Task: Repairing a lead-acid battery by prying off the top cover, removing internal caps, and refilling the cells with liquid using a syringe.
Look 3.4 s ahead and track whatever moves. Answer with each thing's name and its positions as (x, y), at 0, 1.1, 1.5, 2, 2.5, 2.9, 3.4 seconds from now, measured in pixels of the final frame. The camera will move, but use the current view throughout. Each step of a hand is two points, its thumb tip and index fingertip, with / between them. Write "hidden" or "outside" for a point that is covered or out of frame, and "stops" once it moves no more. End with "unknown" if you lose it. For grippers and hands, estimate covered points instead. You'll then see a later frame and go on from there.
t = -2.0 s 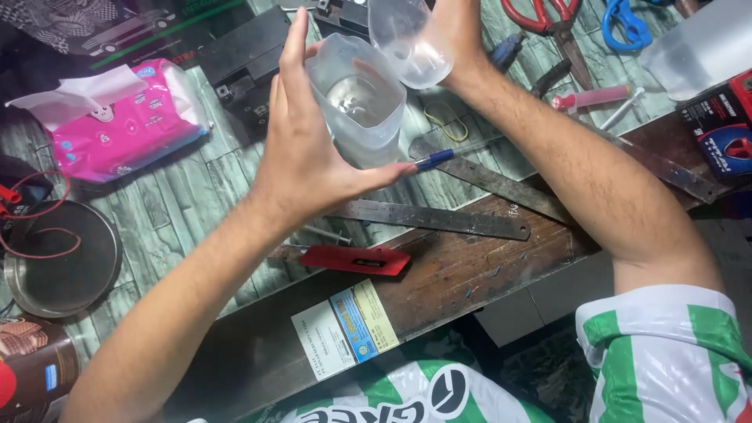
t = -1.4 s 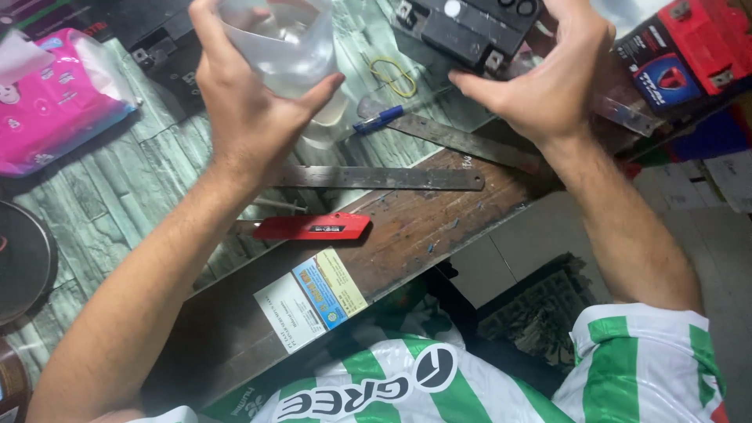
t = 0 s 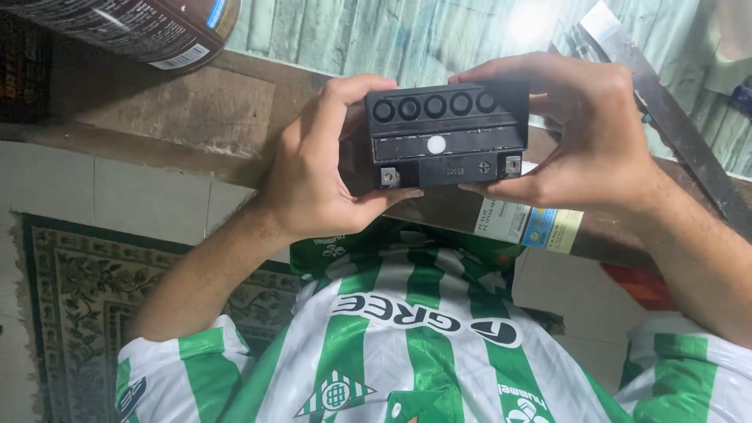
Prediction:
black lead-acid battery: (447, 135) (464, 94) (463, 94) (463, 92) (455, 88) stops
red utility knife: hidden (594, 128) (601, 100) (648, 139) (640, 142) (627, 112) (641, 134)
small black rubber cell cap: (512, 100) (519, 43) (515, 37) (505, 40) stops
small black rubber cell cap: (486, 102) (495, 53) (491, 51) (483, 58) stops
small black rubber cell cap: (461, 105) (470, 63) (467, 66) stops
small black rubber cell cap: (435, 107) (446, 73) (445, 79) stops
left hand: (420, 188)/(385, 93) (458, 146)/(450, 100) (459, 145)/(418, 88) (457, 149)/(410, 85) (451, 145)/(413, 97) (439, 125)/(419, 91) (450, 137)/(420, 94)
right hand: (458, 183)/(468, 85) (560, 148)/(614, 113) (626, 121)/(617, 106) (652, 175)/(657, 96) (639, 155)/(643, 102) (633, 126)/(631, 73) (658, 157)/(658, 93)

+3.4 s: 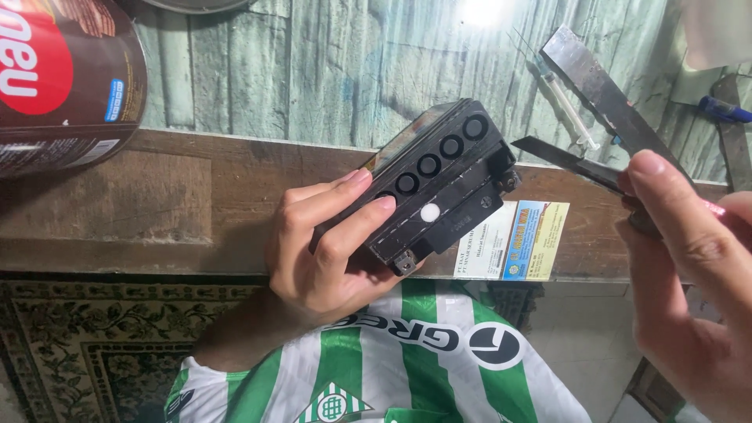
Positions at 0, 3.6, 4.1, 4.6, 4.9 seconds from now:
black lead-acid battery: (429, 186) (414, 191) (432, 199) (436, 204) (437, 203)
red utility knife: (623, 184) (646, 206) (622, 196) (619, 184) (616, 178)
small black rubber cell cap: (475, 128) (453, 138) (461, 141) stops
small black rubber cell cap: (451, 147) (437, 153) (442, 166) stops
small black rubber cell cap: (429, 166) (420, 168) (424, 190) stops
small black rubber cell cap: (407, 184) (402, 184) (406, 212) stops
left hand: (424, 242)/(384, 201) (412, 252)/(346, 180) (440, 277)/(357, 211) (415, 282)/(362, 214) (421, 281)/(361, 216)
right hand: (644, 220)/(643, 160) (676, 246)/(648, 208) (631, 231)/(639, 165) unknown

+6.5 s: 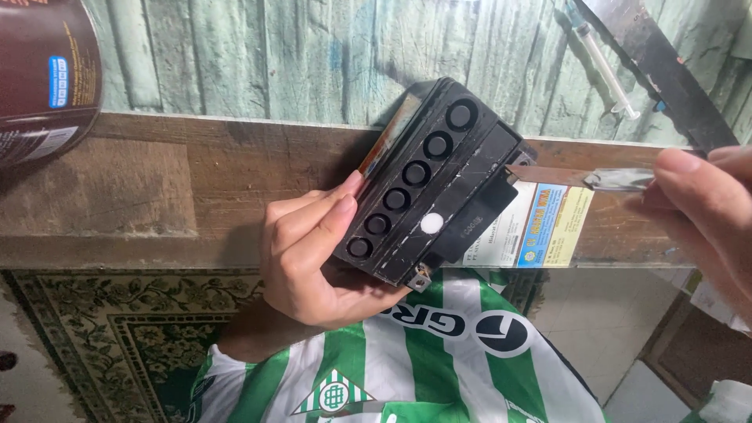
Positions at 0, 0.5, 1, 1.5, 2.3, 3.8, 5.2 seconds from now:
black lead-acid battery: (430, 186) (398, 180) (402, 173) (400, 172) (398, 179) (413, 194) (426, 200)
red utility knife: (640, 181) (658, 211) (635, 200) (613, 182) (639, 186) (666, 162) (649, 169)
small black rubber cell cap: (461, 115) (476, 115) (481, 116) (477, 119) (474, 120) (489, 125) (488, 121)
small black rubber cell cap: (437, 146) (442, 133) (445, 134) (443, 137) (440, 138) (456, 145) (458, 144)
small black rubber cell cap: (416, 174) (411, 150) (413, 152) (411, 154) (410, 155) (425, 162) (427, 162)
small black rubber cell cap: (396, 200) (378, 167) (380, 168) (378, 171) (377, 171) (393, 181) (399, 185)
left hand: (418, 268)/(341, 203) (356, 222)/(304, 150) (351, 217)/(304, 139) (346, 216)/(305, 138) (350, 223)/(305, 149) (392, 243)/(305, 180) (406, 255)/(312, 195)
right hand: (668, 158)/(669, 185) (662, 218)/(672, 201) (651, 181)/(680, 162) (659, 199)/(633, 158) (659, 191)/(655, 164) (597, 179)/(670, 141) (558, 163)/(659, 205)

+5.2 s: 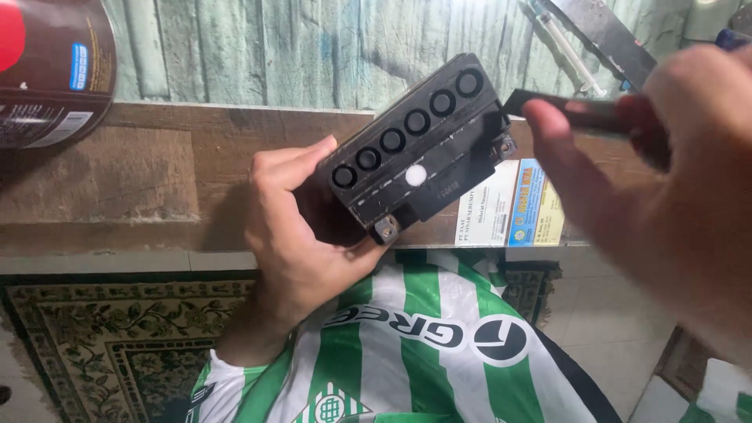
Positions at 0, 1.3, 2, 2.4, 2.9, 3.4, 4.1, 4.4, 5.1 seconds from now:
black lead-acid battery: (417, 150) (421, 119) (433, 97) (417, 105) (413, 106) (420, 88) (505, 119) (496, 125) (416, 109)
red utility knife: (617, 118) (685, 9) (672, 69) (627, 57) (621, 46) (699, 1) (654, 20) (645, 24) (634, 30)
small black rubber cell cap: (469, 83) (489, 74) (489, 74) (489, 74) (493, 66) outside stops
small black rubber cell cap: (443, 103) (460, 74) stops
small black rubber cell cap: (417, 122) (431, 73) stops
small black rubber cell cap: (392, 141) (400, 75) stops
left hand: (402, 208)/(314, 148) (404, 223)/(312, 49) (451, 199)/(458, 16) (415, 174)/(389, 24) (414, 177)/(383, 10) (419, 149)/(402, 28) (503, 45)/(478, 51) (424, 63)/(471, 47) outside
right hand: (537, 124)/(630, 150) (597, 46)/outside (611, 101)/(636, 53) (593, 59)/(636, 38) (555, 72)/(594, 44) (626, 20)/outside (595, 27)/(619, 10) (595, 32)/(616, 12) (589, 32)/(609, 27)

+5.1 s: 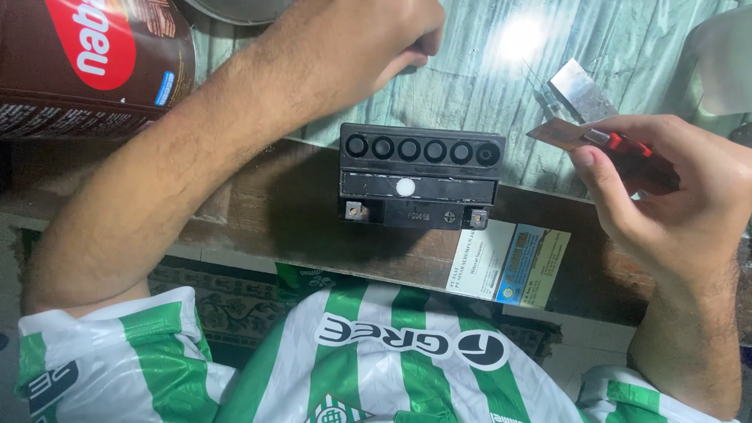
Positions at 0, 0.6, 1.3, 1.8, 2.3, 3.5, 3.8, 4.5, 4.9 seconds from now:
black lead-acid battery: (419, 176) (419, 176) (426, 183) (450, 183) (471, 186) (414, 183) (423, 183) (429, 182) (458, 187)
red utility knife: (617, 145) (615, 178) (543, 159) (634, 128) (670, 135) (646, 148) (564, 164) (556, 134) (576, 124)
small black rubber cell cap: (462, 153) (462, 153) (464, 154) hidden hidden hidden (389, 59) stops
left hand: (417, 58)/(413, 51) (412, 288)/(426, 113) (428, 221)/(436, 124) (444, 185)/(443, 150) (463, 163)/(432, 158) (413, 188)/(404, 106) (397, 235)/(415, 131) (399, 247)/(414, 146) (436, 171)/(416, 157)
right hand: (579, 138)/(597, 136) (555, 190)/(600, 154) (516, 166)/(561, 159) (559, 143)/(608, 117) (603, 141)/(663, 116) (580, 148)/(629, 133) (519, 176)/(559, 145) (509, 137)/(564, 152) (499, 140)/(538, 126)

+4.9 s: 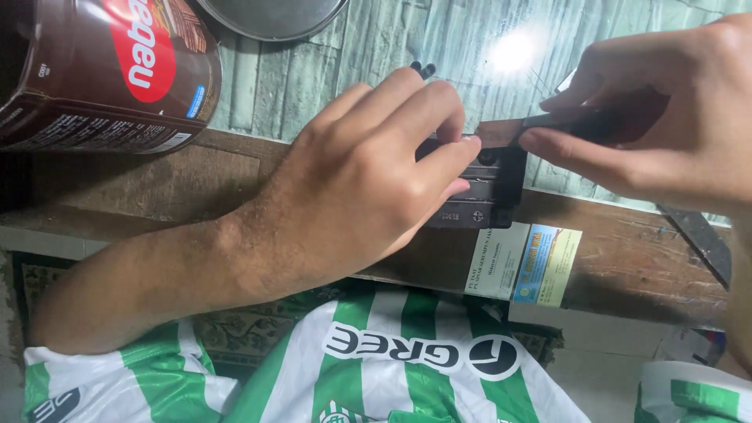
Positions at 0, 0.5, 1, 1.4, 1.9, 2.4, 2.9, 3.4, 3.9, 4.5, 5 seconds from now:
black lead-acid battery: (479, 186) (479, 186) (439, 181) (439, 181) (442, 177) (437, 181) (460, 182) (467, 185) (466, 185) (438, 179) (438, 179)
red utility knife: (587, 123) (644, 138) (647, 134) (650, 142) (534, 150) (553, 155) (564, 120) (654, 111) (634, 120) (630, 124) (642, 119)
small black rubber cell cap: hidden (454, 160) (426, 128) (405, 102) (377, 70) (377, 70) (377, 70) (377, 70) (377, 70) hidden hidden
left hand: (460, 171)/(446, 157) (463, 177)/(448, 161) (433, 68)/(422, 64) (395, 80)/(383, 74) (398, 245)/(400, 121) (424, 243)/(408, 126) (421, 136)/(414, 157) (384, 145)/(401, 180) (399, 140)/(424, 161) (429, 103)/(442, 86) (400, 67)/(401, 58)
right hand: (516, 141)/(551, 127) (584, 140)/(627, 126) (598, 135)/(637, 125) (598, 142)/(635, 121) (506, 146)/(540, 141) (494, 152)/(522, 134) (500, 148)/(540, 129) (589, 140)/(632, 104) (579, 115)/(617, 108) (578, 123)/(614, 115) (591, 118)/(628, 109)

